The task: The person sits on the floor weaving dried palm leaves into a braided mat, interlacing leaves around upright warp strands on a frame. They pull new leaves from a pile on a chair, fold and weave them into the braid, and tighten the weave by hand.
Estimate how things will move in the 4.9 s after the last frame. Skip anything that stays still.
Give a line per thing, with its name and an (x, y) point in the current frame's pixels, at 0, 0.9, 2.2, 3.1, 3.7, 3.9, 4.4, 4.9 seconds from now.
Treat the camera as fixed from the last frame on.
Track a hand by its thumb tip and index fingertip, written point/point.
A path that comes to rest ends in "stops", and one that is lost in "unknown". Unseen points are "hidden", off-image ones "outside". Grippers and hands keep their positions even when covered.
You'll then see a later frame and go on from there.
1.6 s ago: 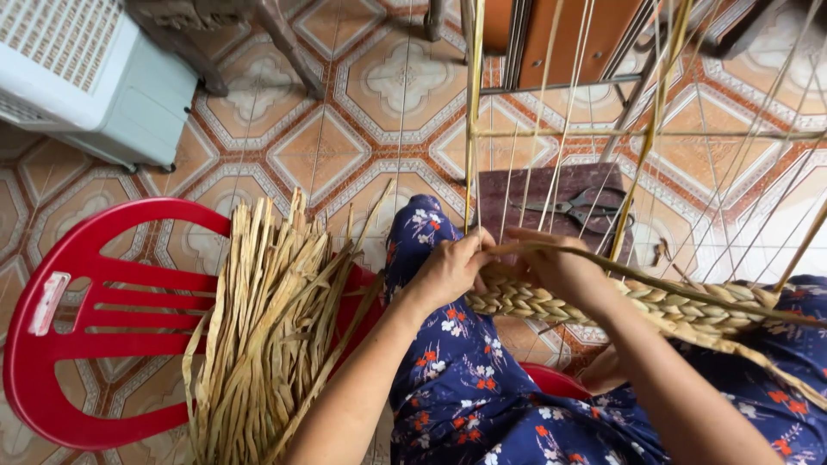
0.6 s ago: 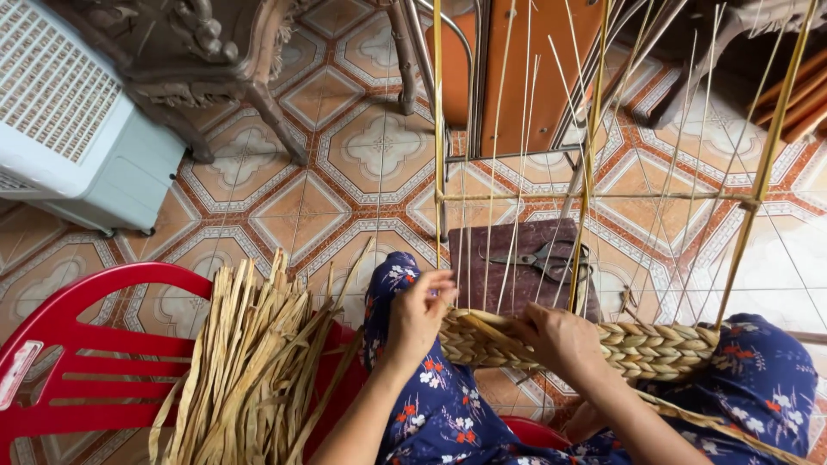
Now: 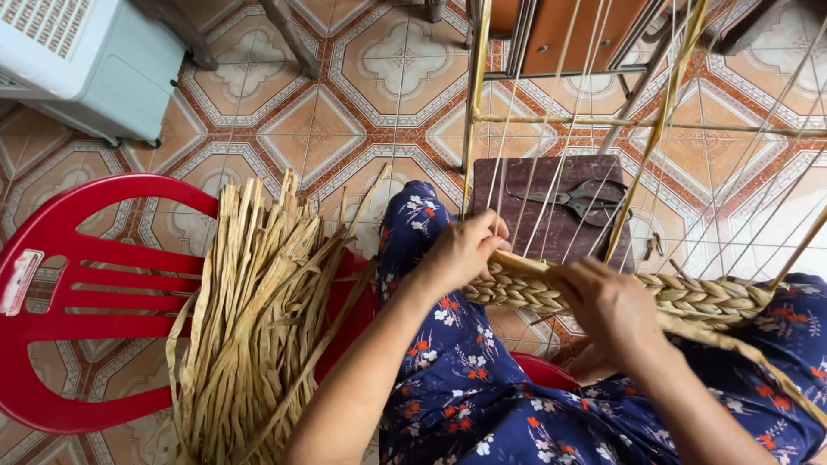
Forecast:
left hand: (504, 240)/(503, 236) (504, 246)/(510, 251) (512, 252)/(508, 252) (511, 245)/(515, 249) (516, 242)/(516, 236) (515, 253)/(507, 241) (530, 256)/(526, 248) (534, 254)/(524, 256)
right hand: (551, 287)/(552, 273) (547, 247)/(528, 249) (529, 311)/(536, 305) (547, 253)/(542, 254) (581, 290)/(602, 296) (599, 303)/(612, 293) (549, 310)/(564, 295) (564, 267)/(563, 256)

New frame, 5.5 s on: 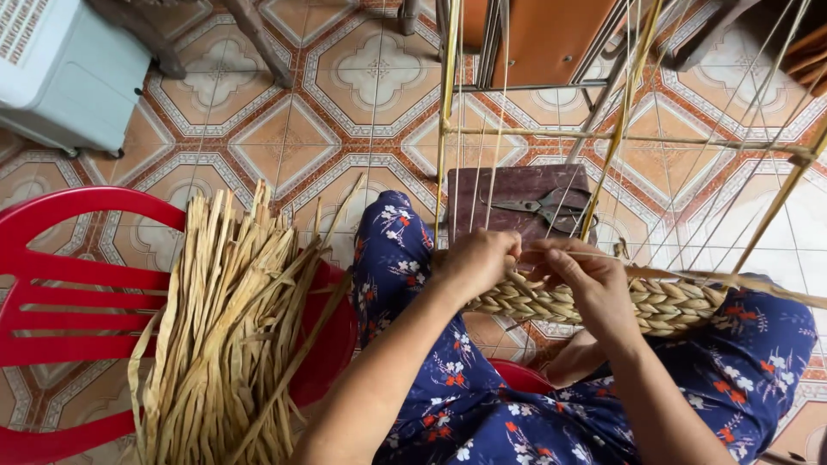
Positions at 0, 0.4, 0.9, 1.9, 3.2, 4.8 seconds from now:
long dried palm leaf: hidden hidden hidden hidden (244, 277) (809, 323)
narrow dried palm leaf: hidden hidden (626, 293) (727, 396) (713, 382) (670, 341)
left hand: (505, 255)/(512, 258) (508, 238)/(514, 245) (517, 244)/(514, 234) (524, 250)/(530, 255) (242, 281)/(236, 279) (538, 253)/(536, 246)
right hand: (562, 251)/(543, 249) (570, 282)/(587, 280) (527, 311)/(537, 298) (563, 254)/(558, 244) (586, 285)/(599, 284) (745, 316)/(739, 297)

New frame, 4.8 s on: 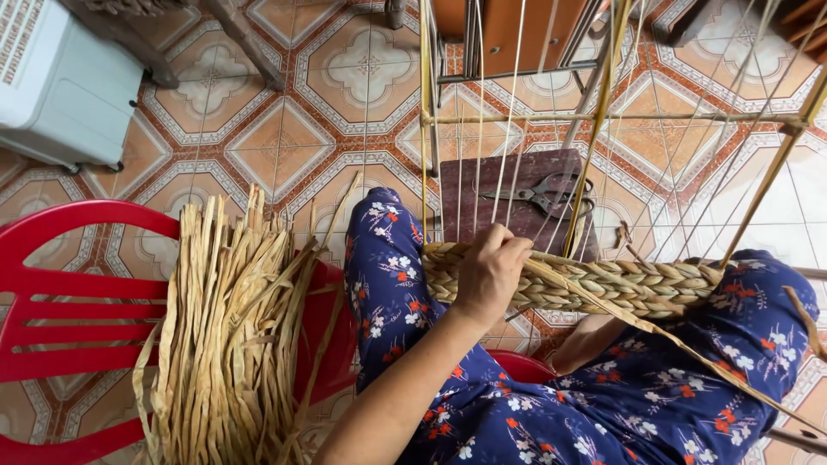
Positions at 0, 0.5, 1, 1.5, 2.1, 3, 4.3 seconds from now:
long dried palm leaf: (804, 316) (674, 264) (717, 341) (706, 338) (664, 215) (626, 365) (745, 165)
narrow dried palm leaf: (665, 336) (715, 373) (710, 367) (711, 372) (736, 376) (596, 268) (730, 345)
left hand: (530, 251)/(527, 244) (516, 263)/(518, 260) (527, 241)/(521, 241) (537, 241)/(529, 232) (535, 245)/(532, 243) (549, 241)/(551, 242) (546, 254)/(540, 259)
right hand: (738, 311)/(732, 292) (539, 269)/(548, 253) (540, 268)/(541, 251) (553, 294)/(564, 281) (565, 253)/(566, 236) (602, 269)/(623, 276) (549, 238)/(549, 231)

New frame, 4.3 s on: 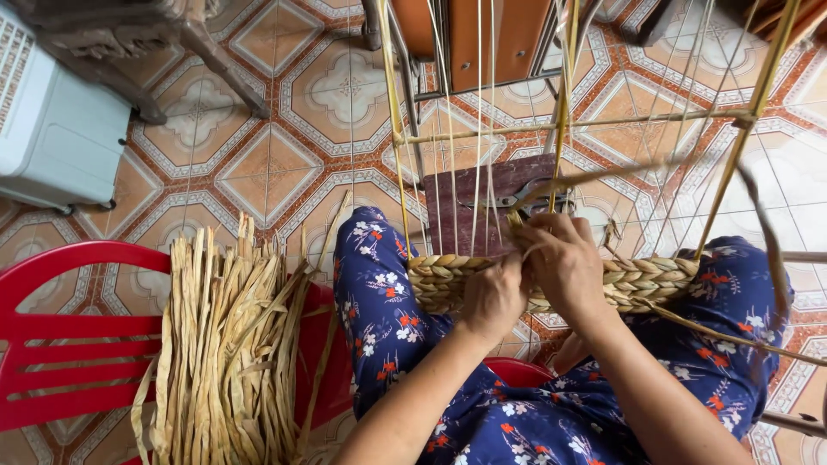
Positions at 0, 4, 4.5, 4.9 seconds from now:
long dried palm leaf: (704, 158) (718, 305) (722, 304) (703, 297)
narrow dried palm leaf: (711, 333) (665, 355) stops
left hand: (528, 257)/(523, 261) (540, 257)/(538, 251) stops

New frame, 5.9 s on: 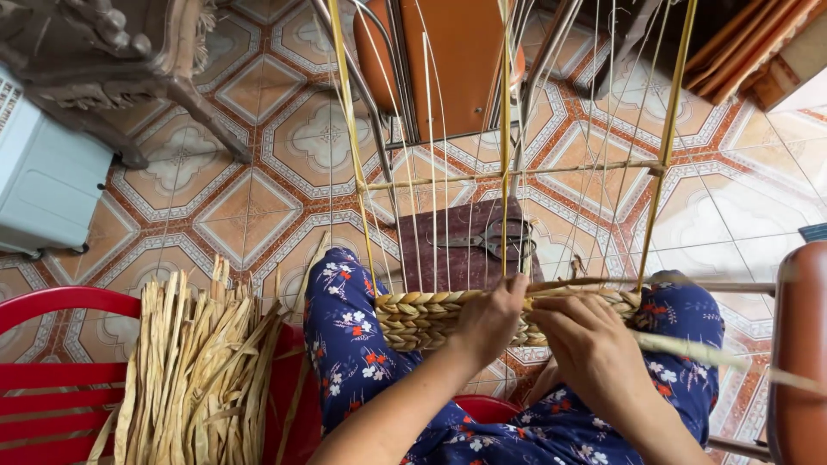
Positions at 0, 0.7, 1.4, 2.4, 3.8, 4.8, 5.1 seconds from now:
long dried palm leaf: (678, 347) (674, 383) (671, 393) (633, 215) (657, 299) (676, 354) (615, 233)
narrow dried palm leaf: (581, 282) (616, 215) (630, 307) (572, 339) (606, 357) (649, 269) (626, 361)
left hand: (516, 290)/(519, 292) (514, 273)/(519, 281) (525, 282)/(522, 284) (516, 289)/(523, 283) (537, 274)/(532, 265) (527, 285)/(536, 281) (538, 277)/(539, 281)
right hand: (546, 320)/(541, 303) (550, 287)/(542, 277) (542, 345)/(553, 333) (579, 267)/(569, 272) (543, 317)/(550, 323) (553, 279)/(551, 270) (580, 289)/(569, 286)

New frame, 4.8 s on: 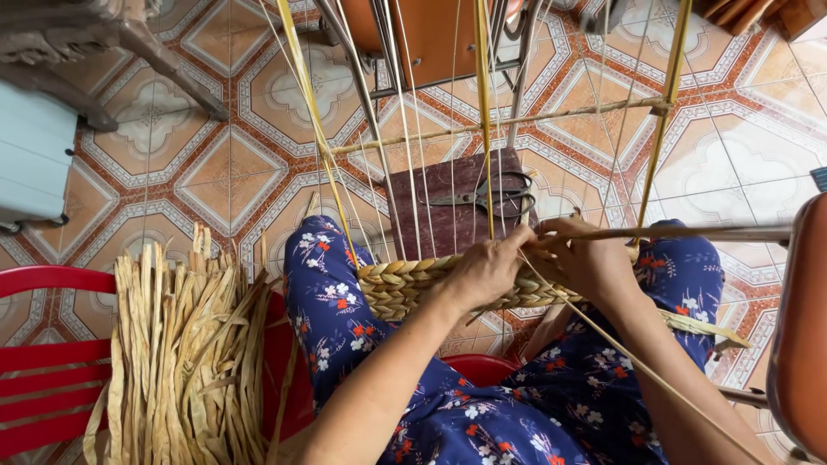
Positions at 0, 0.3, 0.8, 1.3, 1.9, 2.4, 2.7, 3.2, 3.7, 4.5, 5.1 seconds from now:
weaving frame with braided mat: (494, 276) (491, 277) (491, 280) (482, 280) (479, 286) (490, 297) (502, 295) (495, 283) (490, 277) stops
long dried palm leaf: (678, 322) (616, 194) (597, 318) hidden hidden (645, 225) (665, 244) (650, 229) (549, 283) (665, 264) (687, 271)
narrow dried palm leaf: (653, 232) (626, 332) (646, 282) hidden hidden (705, 259) (683, 277) (678, 294) (633, 312) (666, 324) (621, 183)
left hand: (522, 254)/(531, 249) (533, 245)/(534, 249) (542, 250)/(549, 251) (537, 252)/(531, 243) (543, 262)/(536, 266) (532, 275)/(541, 262) (547, 271)/(552, 268) (537, 258)/(550, 242) (554, 252)/(558, 249) (570, 247)/(560, 237) (569, 245)/(560, 248)
right hand: (549, 247)/(547, 237) (577, 257)/(566, 255) (565, 265)/(578, 257) (561, 264)/(563, 251) (560, 267)/(557, 253) (599, 253)/(596, 237) (583, 279)/(584, 269) (580, 248)/(569, 237) (616, 246)/(614, 227) (571, 290)/(586, 277) (592, 256)/(589, 243)

